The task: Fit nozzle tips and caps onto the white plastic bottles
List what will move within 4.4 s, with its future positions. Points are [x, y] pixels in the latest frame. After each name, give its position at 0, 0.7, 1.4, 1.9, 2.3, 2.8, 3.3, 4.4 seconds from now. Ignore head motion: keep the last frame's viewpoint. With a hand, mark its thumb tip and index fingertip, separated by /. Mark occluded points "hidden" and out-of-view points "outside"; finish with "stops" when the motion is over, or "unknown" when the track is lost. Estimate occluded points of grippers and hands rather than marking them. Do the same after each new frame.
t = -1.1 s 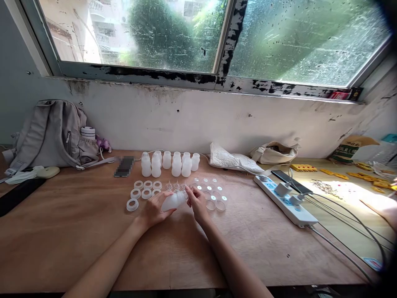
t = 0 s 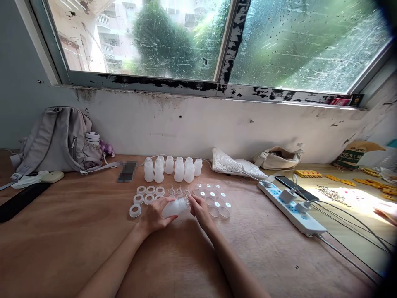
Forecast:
white plastic bottle: [173, 209] [177, 226] [180, 233] [186, 221] [175, 203] [173, 200] [168, 198] [175, 211]
white collar with clear nozzle tip: [184, 204] [187, 209] [191, 210] [192, 206] [179, 193] [184, 194] [177, 190] [187, 209]
clear plastic cap: [215, 210] [215, 210] [215, 210] [215, 210] [213, 212] [210, 213] [196, 186] [194, 207]
left hand: [175, 216]/[176, 200] [186, 225]/[187, 220] [188, 233]/[193, 230] [190, 230]/[188, 220] [179, 210]/[175, 194] [177, 207]/[171, 191] [173, 202]/[168, 189] [178, 219]/[178, 202]
right hand: [189, 195]/[193, 206] [184, 204]/[181, 203] stops

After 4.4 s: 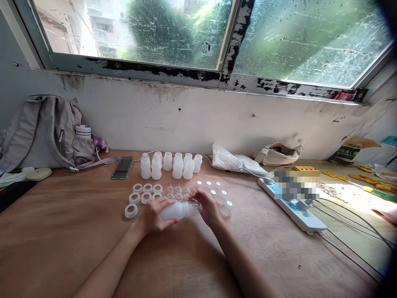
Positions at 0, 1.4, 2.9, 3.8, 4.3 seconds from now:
white plastic bottle: [174, 212] [170, 216] [171, 201] [166, 168] [166, 168]
white collar with clear nozzle tip: [187, 209] [184, 214] [182, 195] [166, 157] [166, 157]
clear plastic cap: [195, 208] [191, 213] [187, 193] [166, 155] [167, 155]
white screw collar ring: [131, 211] [131, 211] [131, 211] [131, 211] [125, 203]
left hand: [177, 220]/[177, 202] [174, 224]/[176, 205] [173, 208]/[170, 192] [151, 193]/[153, 189] [146, 197]/[142, 189]
right hand: [197, 190]/[194, 197] [185, 197]/[188, 209] [191, 188]/[190, 190] [166, 158]/[167, 155] [167, 158]/[168, 154]

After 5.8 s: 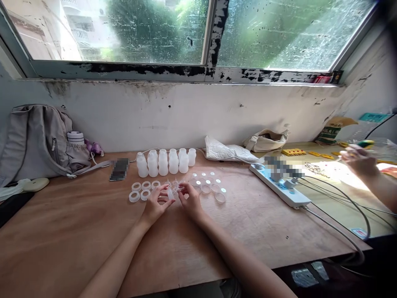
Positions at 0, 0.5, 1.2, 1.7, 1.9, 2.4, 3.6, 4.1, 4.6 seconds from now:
clear nozzle tip: [176, 190] [172, 195] [171, 197] stops
left hand: [174, 200]/[170, 186] [173, 200]/[171, 189] [169, 198]/[171, 194] [170, 197]/[171, 196] [172, 198]/[170, 200] [171, 198]/[171, 196] [170, 198]/[170, 196] [169, 197]/[170, 195] [171, 199]/[170, 198]
right hand: [181, 191]/[179, 187] [178, 202]/[170, 190] [175, 198]/[173, 194] [175, 196]/[172, 195] [175, 197]/[173, 198] stops

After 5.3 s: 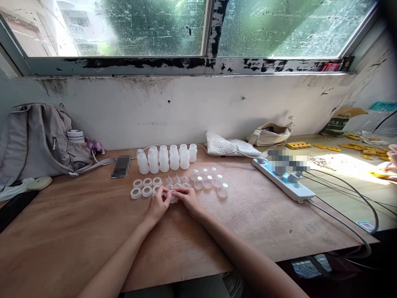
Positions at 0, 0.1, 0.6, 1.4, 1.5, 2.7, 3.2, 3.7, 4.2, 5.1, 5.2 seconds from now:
left hand: [172, 193]/[170, 194] [171, 193]/[170, 194] [171, 192]/[171, 192] [172, 194]/[171, 195] [172, 195]/[171, 195] [171, 194]/[171, 196] [171, 194]/[172, 188] [172, 197]/[173, 191] [170, 191]/[171, 185] stops
right hand: [172, 193]/[171, 191] [172, 192]/[170, 191] [173, 192]/[170, 190] [173, 194]/[171, 193] [173, 194]/[171, 193] [172, 192]/[173, 194] [175, 194]/[176, 192] [176, 195]/[176, 193] [176, 187]/[176, 189] [178, 188]/[179, 190] [180, 187]/[181, 189]

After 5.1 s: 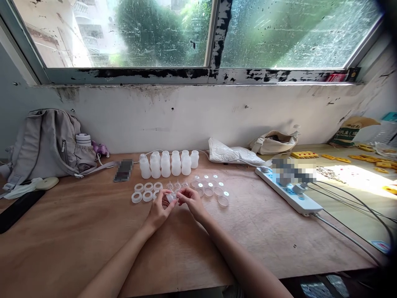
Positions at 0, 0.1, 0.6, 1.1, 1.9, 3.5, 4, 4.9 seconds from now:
white screw collar ring: [171, 198] [172, 197] [189, 185] [191, 186] [188, 186] [187, 194] [183, 192] [182, 193]
clear nozzle tip: [175, 199] [176, 197] [194, 185] [196, 185] [192, 186] [191, 191] [187, 189] [186, 191]
white plastic bottle: [176, 166] [176, 166] [177, 166] [180, 167] [180, 200] [174, 202] stops
left hand: [175, 201]/[171, 194] [176, 201]/[172, 193] [177, 164]/[177, 159] [178, 167]/[178, 166] [184, 209]/[175, 188] [178, 211]/[176, 194] [175, 203]/[177, 195] [180, 209]/[176, 193]
right hand: [178, 194]/[178, 196] [179, 193]/[180, 195] [196, 182]/[196, 184] [197, 182]/[197, 183] [196, 184]/[195, 183] [191, 185]/[195, 194] [189, 186]/[187, 185] [183, 191]/[181, 187]

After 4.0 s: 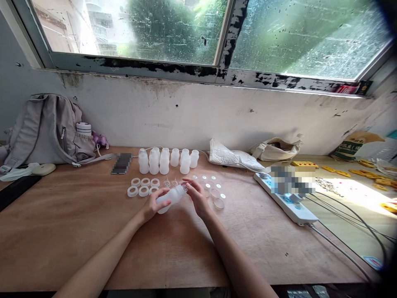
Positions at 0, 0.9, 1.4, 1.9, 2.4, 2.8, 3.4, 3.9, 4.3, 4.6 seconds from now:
clear nozzle tip: [185, 188] [183, 189] [189, 192] [188, 192] [186, 192] [182, 184] [182, 187] [184, 190] [185, 194] [187, 197]
white plastic bottle: [168, 200] [170, 198] [176, 207] [176, 212] [174, 203] [169, 195] [168, 197] [168, 197] [169, 198] [170, 201]
clear plastic cap: [220, 203] [220, 203] [220, 203] [220, 203] [220, 203] [218, 200] [215, 195] [187, 190] [187, 194] [188, 197]
left hand: [171, 200]/[173, 193] [176, 206]/[173, 191] [182, 214]/[182, 207] [182, 221]/[182, 215] [176, 208]/[176, 193] [174, 201]/[170, 188] [173, 204]/[169, 189] [172, 205]/[169, 189] [172, 207]/[172, 190] [173, 210]/[174, 193]
right hand: [187, 184]/[184, 183] [180, 189]/[179, 185] [179, 189]/[179, 191] [179, 193]/[179, 189] [179, 191]/[179, 187] [206, 181]/[205, 182] [209, 194]/[213, 192] [189, 193]/[188, 184] [189, 194]/[191, 187] [192, 196]/[191, 188]

